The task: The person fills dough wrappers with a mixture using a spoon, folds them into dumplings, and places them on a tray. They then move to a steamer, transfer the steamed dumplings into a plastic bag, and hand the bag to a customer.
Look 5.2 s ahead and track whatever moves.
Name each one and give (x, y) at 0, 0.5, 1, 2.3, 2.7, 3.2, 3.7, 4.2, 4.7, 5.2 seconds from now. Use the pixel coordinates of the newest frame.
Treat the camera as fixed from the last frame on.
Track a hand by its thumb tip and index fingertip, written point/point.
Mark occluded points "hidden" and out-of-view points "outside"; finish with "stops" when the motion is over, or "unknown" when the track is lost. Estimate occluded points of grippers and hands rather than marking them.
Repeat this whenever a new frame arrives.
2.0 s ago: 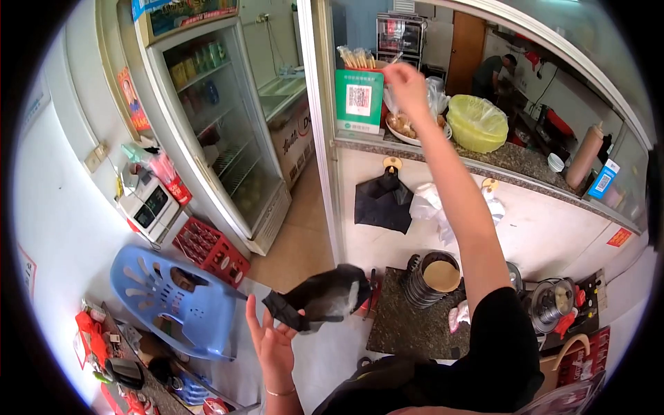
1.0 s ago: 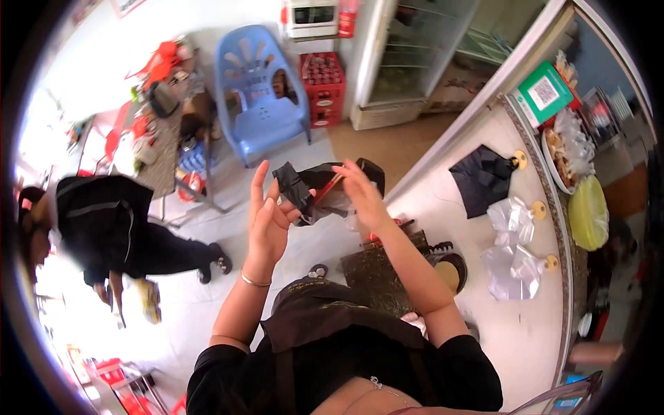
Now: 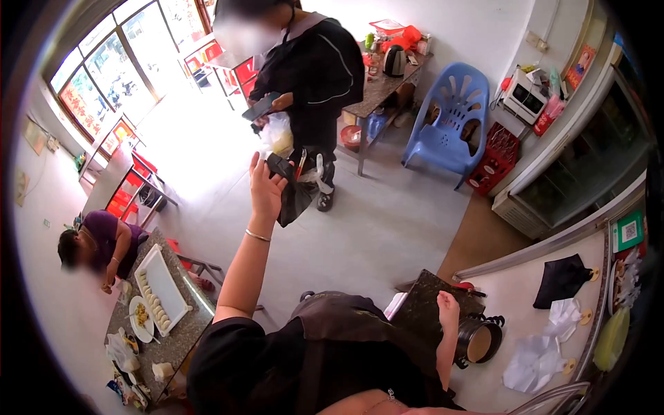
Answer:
black plastic bag: (298, 190) (266, 186) (264, 172) (120, 171) hidden hidden hidden hidden hidden hidden
wrapped disposable chopsticks: (301, 164) (247, 160) hidden hidden hidden hidden hidden hidden hidden hidden
left hand: (261, 161)/(261, 151) (208, 156)/(216, 147) (223, 148)/(226, 142) (185, 367)/(188, 366) unknown
right hand: (439, 296)/(441, 292) (365, 299)/(371, 293) (357, 273)/(362, 269) (216, 299)/(218, 295) (187, 308)/(188, 304) (158, 327)/(160, 326) (156, 356)/(159, 354) (158, 368)/(153, 357) stops

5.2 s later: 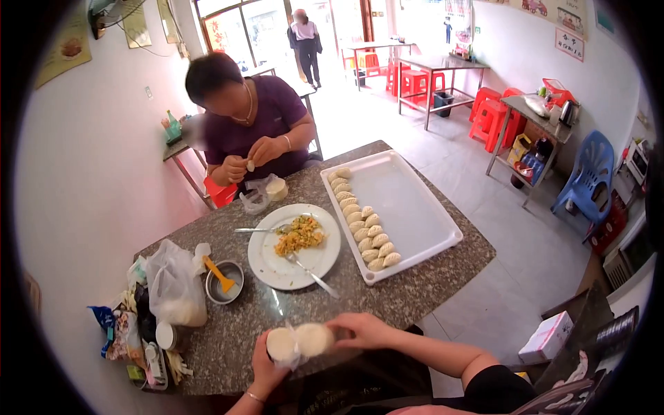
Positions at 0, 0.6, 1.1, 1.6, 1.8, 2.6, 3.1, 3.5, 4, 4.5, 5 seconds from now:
round dough wrapper / dumpling: hidden hidden hidden hidden hidden (286, 355) (259, 311) (264, 312) (263, 307) (268, 310) (281, 300)
left hand: (298, 355)/(274, 333) (273, 363)/(270, 342) (278, 358)/(273, 341) (281, 356)/(274, 345) (279, 352)/(271, 344) (276, 348)/(275, 348) (244, 306)/(253, 300) (253, 305)/(264, 301) (250, 304)/(263, 300) (258, 306)/(269, 300) (270, 301)/(282, 293)
right hand: (337, 346)/(327, 326) (338, 347)/(335, 330) (344, 339)/(340, 328) (349, 337)/(345, 326) (352, 336)/(347, 325) (348, 336)/(342, 328) (346, 333)/(340, 325) (333, 313)/(331, 306) (307, 286)/(307, 269) (326, 289)/(324, 280) (321, 294)/(317, 286)

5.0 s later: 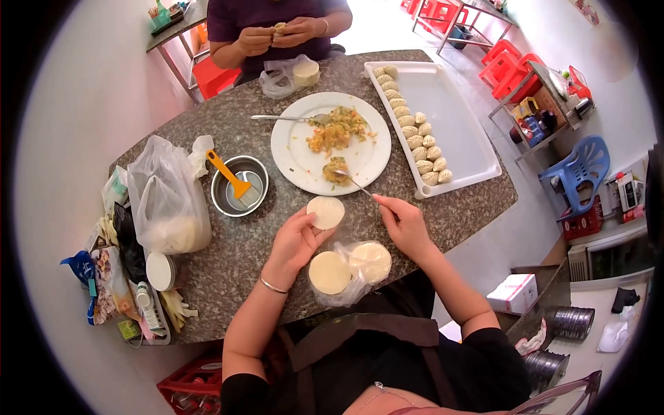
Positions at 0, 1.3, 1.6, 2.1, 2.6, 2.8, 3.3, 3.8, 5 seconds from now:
metal spoon: (357, 184) (342, 198) (335, 203) (351, 171) (396, 186) stops
round dough wrapper / dumpling: (326, 212) (307, 196) (307, 194) (304, 192) (308, 160) (317, 166) (320, 172) (317, 173) (322, 179)
left hand: (313, 213)/(325, 202) (279, 193)/(301, 185) (277, 190)/(302, 181) (304, 202)/(293, 176) (304, 167)/(293, 149) (311, 175)/(305, 161) (317, 182)/(314, 171) (309, 180)/(307, 172) (315, 182)/(313, 176)
right hand: (385, 207)/(379, 196) (377, 218)/(368, 206) (373, 217)/(362, 206) (363, 186)/(358, 177) (328, 161)/(323, 156) (332, 167)/(328, 161) (335, 166)/(333, 165) (332, 175)/(331, 170) (331, 178)/(332, 175)

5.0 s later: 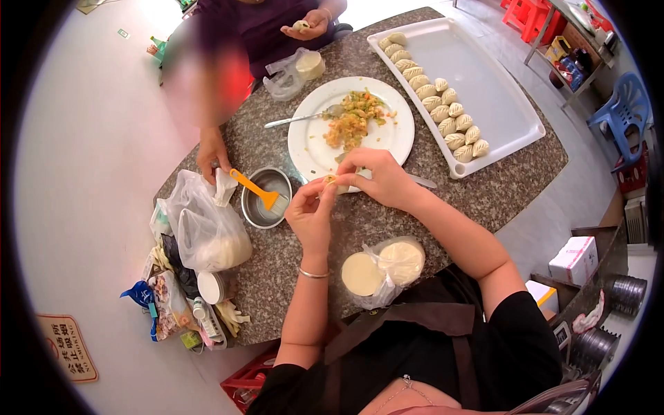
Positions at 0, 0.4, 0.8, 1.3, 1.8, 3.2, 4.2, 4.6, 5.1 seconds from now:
round dough wrapper / dumpling: (335, 183) (338, 182) (342, 180) (338, 184) (344, 186) (347, 189) (339, 190) (337, 186) (339, 184)
left hand: (329, 187)/(327, 180) (336, 191)/(331, 183) (333, 188)/(329, 182) (332, 185)/(325, 173) (334, 187)/(335, 183) (337, 189)/(335, 183) (329, 188)/(328, 181) (319, 184)/(334, 173) (314, 184)/(331, 168)
right hand: (342, 181)/(343, 177) (343, 178)/(345, 175) (347, 172)/(348, 168) (342, 180)/(345, 174) (344, 178)/(347, 174) (343, 182)/(345, 177) (337, 183)/(342, 178) (344, 168)/(342, 165) (346, 201)/(331, 174)

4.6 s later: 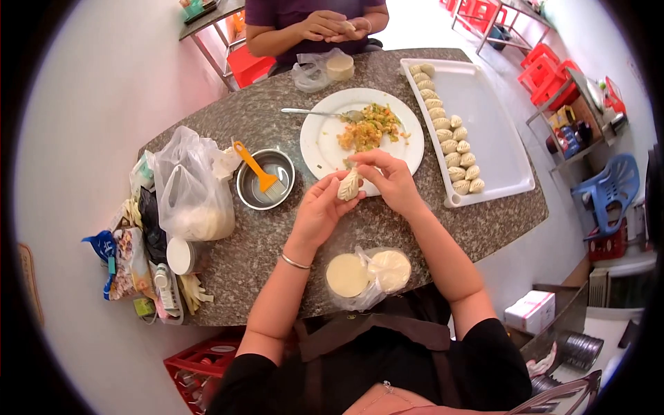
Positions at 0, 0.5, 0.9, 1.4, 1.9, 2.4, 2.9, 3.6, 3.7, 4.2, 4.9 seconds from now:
metal spoon: (389, 182) (389, 182) (389, 182) (389, 182) (389, 182) (389, 182) (389, 182) (389, 182) (389, 182) (384, 155) (385, 167)
round dough wrapper / dumpling: (349, 185) (353, 182) (446, 95) (449, 107) (451, 111) hidden hidden (451, 110) stops
round dough wrapper / dumpling: hidden hidden hidden hidden hidden hidden hidden (348, 286) (348, 287) (343, 289) (349, 211)
left hand: (333, 178)/(349, 172) (329, 177)/(345, 166) (331, 180)/(355, 174) (347, 195)/(366, 182) (348, 200)/(367, 185) (349, 204)/(368, 191) (356, 215)/(372, 198) (343, 283)/(338, 265) (342, 283)/(339, 268) (332, 280)/(330, 271) (334, 210)/(350, 203)
right hand: (361, 169)/(358, 166) (357, 200)/(350, 171) (440, 94)/(443, 89) (443, 102)/(451, 105) (451, 106)/(455, 109) (482, 153)/(482, 144) (507, 220)/(510, 212) (485, 225)/(489, 217) (448, 223)/(454, 211) (399, 176)/(393, 166) (406, 187)/(399, 178)

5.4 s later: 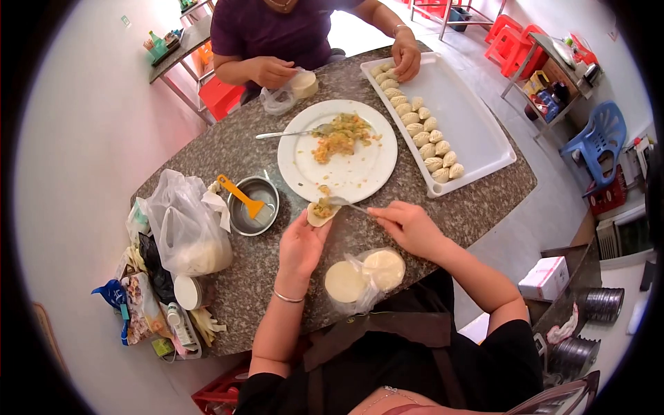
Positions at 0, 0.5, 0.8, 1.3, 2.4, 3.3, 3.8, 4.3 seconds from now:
metal spoon: (355, 206) (344, 203) (346, 184) (340, 196) (352, 178) stops
round dough wrapper / dumpling: (322, 212) (318, 216) (312, 205) (308, 203) (327, 211) (322, 218) stops
left hand: (303, 211)/(318, 200) (297, 213)/(315, 205) (302, 213)/(307, 193) (314, 218)/(302, 190) (324, 226)/(320, 210) stops
right hand: (382, 221)/(372, 211) (374, 218)/(362, 208) (378, 203)/(368, 193) (372, 217)/(362, 208) (339, 208)/(336, 203) (334, 217)/(336, 211) stops

